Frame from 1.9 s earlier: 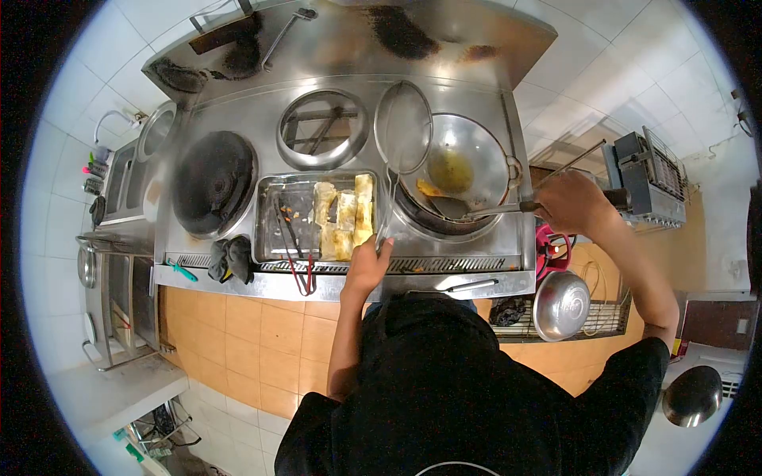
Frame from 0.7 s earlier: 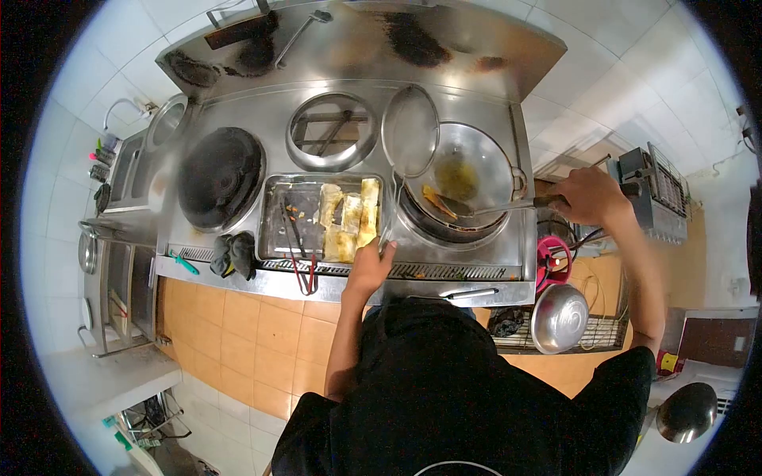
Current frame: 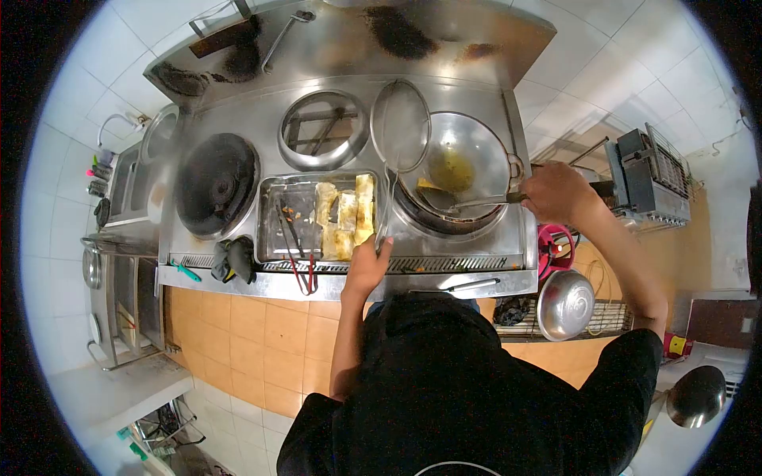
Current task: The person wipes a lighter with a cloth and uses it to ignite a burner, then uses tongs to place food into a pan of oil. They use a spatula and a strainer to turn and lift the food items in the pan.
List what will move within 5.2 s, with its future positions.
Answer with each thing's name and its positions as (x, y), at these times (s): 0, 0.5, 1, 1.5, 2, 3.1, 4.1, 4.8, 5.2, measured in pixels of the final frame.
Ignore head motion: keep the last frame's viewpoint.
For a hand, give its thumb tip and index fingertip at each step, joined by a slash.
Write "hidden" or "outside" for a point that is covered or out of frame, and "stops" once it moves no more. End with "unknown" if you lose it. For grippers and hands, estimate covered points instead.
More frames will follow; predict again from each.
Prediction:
wire mesh strainer: (400, 132) (399, 132) (418, 132) (432, 135) (434, 142) (423, 142) (439, 126) (440, 123) (437, 118)
metal spatula with wooden handle: (497, 200) (497, 197) (539, 186) (538, 173) (531, 156) (528, 157) (527, 195) (536, 202) (533, 203)
left hand: (390, 237)/(381, 241) (389, 237)/(380, 240) (383, 229)/(377, 239) (378, 225)/(370, 232) (378, 233)/(369, 239) (378, 238)/(370, 248) (404, 231)/(398, 241) (411, 239)/(407, 245) (393, 229)/(389, 238)
right hand: (534, 200)/(538, 195) (534, 196)/(539, 194) (584, 185)/(579, 174) (578, 159)/(573, 154) (570, 141)/(555, 136) (567, 149)/(553, 142) (565, 229)/(567, 213) (575, 229)/(565, 213) (564, 214)/(562, 215)

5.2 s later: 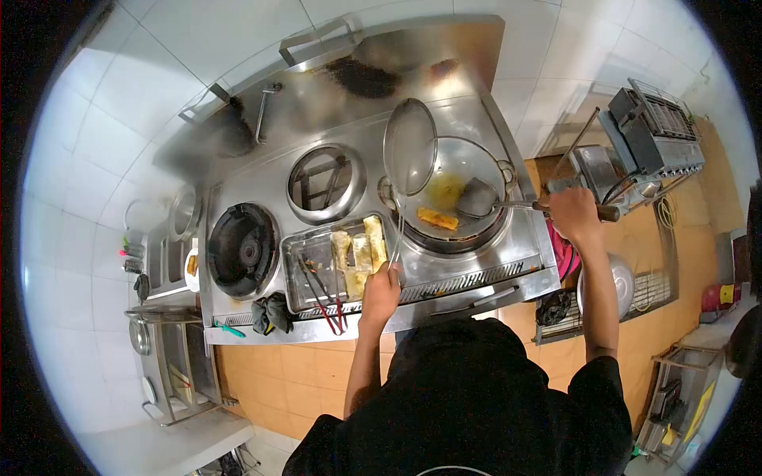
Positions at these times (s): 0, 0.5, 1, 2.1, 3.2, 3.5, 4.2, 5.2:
wire mesh strainer: (410, 152) (402, 155) (398, 153) (416, 165) (429, 179) (422, 182) (423, 184) (415, 181)
metal spatula with wooden handle: (524, 205) (480, 209) (479, 226) (504, 210) (496, 229) (490, 227) (524, 189) (508, 187)
left hand: (395, 263)/(394, 272) (387, 261)/(386, 268) (392, 261)/(392, 270) (410, 260)/(407, 266) (393, 254)/(387, 259) (392, 257)/(387, 262) (393, 254)/(386, 258) (385, 254)/(382, 257)
right hand: (557, 206)/(556, 208) (520, 234)/(507, 220) (500, 252)/(493, 228) (519, 255)/(519, 228) (506, 258)/(507, 234) (501, 255)/(499, 233) (551, 211)/(540, 190) (538, 189)/(520, 181)

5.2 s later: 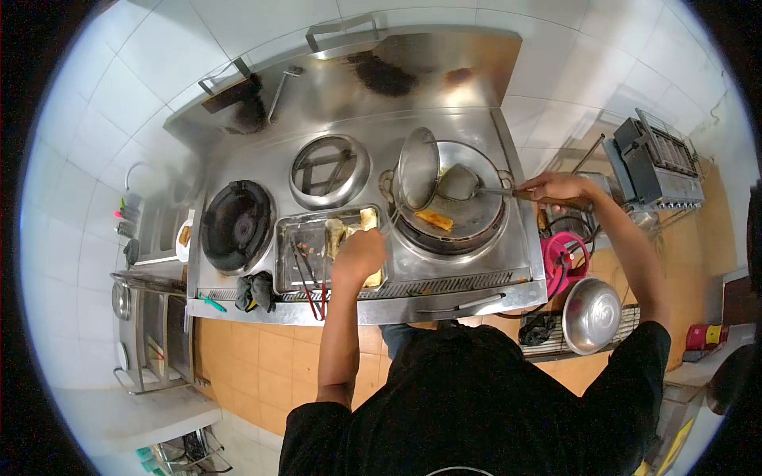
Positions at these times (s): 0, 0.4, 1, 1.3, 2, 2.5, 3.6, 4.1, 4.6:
wire mesh strainer: (417, 173) (412, 179) (407, 174) (404, 171) (394, 168) (390, 170) (391, 176) (397, 176) (407, 181)
metal spatula with wooden handle: (506, 192) (492, 178) (518, 209) (504, 224) (492, 232) (484, 243) (487, 245) (504, 221) (502, 230)
golden fried spring roll: (435, 219) (435, 219) (435, 219) (435, 219) (435, 219) (435, 219) (454, 201) (461, 203) (461, 203)
left hand: (378, 239)/(375, 243) (377, 244)/(374, 247) (379, 258)/(380, 270) (380, 261)/(381, 273) (377, 263)/(376, 270) (377, 264)/(378, 273) (379, 268)/(379, 277) (381, 270)/(382, 277) (391, 272)/(390, 277)
right hand: (535, 196)/(518, 188) (526, 194)/(510, 181) (534, 249)/(532, 226) (519, 266)/(522, 243) (519, 278)/(518, 254) (512, 294)/(510, 269) (513, 296)/(508, 272) (525, 273)/(524, 250) (518, 279)/(520, 255)

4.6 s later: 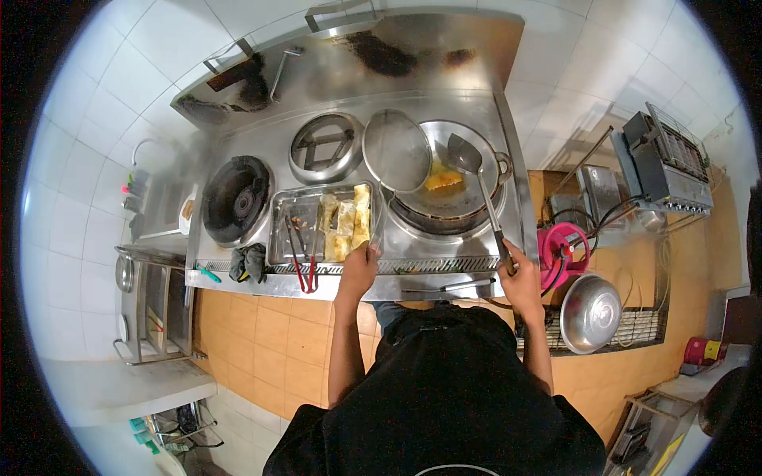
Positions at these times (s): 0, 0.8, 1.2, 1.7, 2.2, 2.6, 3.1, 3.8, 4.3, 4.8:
wire mesh strainer: (395, 156) (388, 153) (390, 151) (387, 148) (404, 154) (407, 152) (401, 154) (399, 146) (398, 134) (406, 132)
metal spatula with wooden handle: (491, 209) (488, 208) (488, 207) (485, 214) (484, 207) (449, 210) (432, 203) (420, 196) (416, 188) (423, 187)
left hand: (374, 246)/(373, 252) (380, 245)/(383, 255) (377, 242)/(382, 251) (380, 245)/(384, 252) (390, 250)/(388, 255) (431, 240)/(430, 247) (429, 238)/(432, 242) (425, 231)/(426, 244) stops
right hand: (505, 263)/(508, 238) (497, 263)/(504, 240) (498, 265)/(505, 243) (493, 266)/(500, 242) (491, 261)/(499, 237) (451, 249)/(450, 237) (435, 244)/(438, 229) (446, 296)/(444, 300) (392, 316)/(390, 307) (415, 316)/(420, 313)

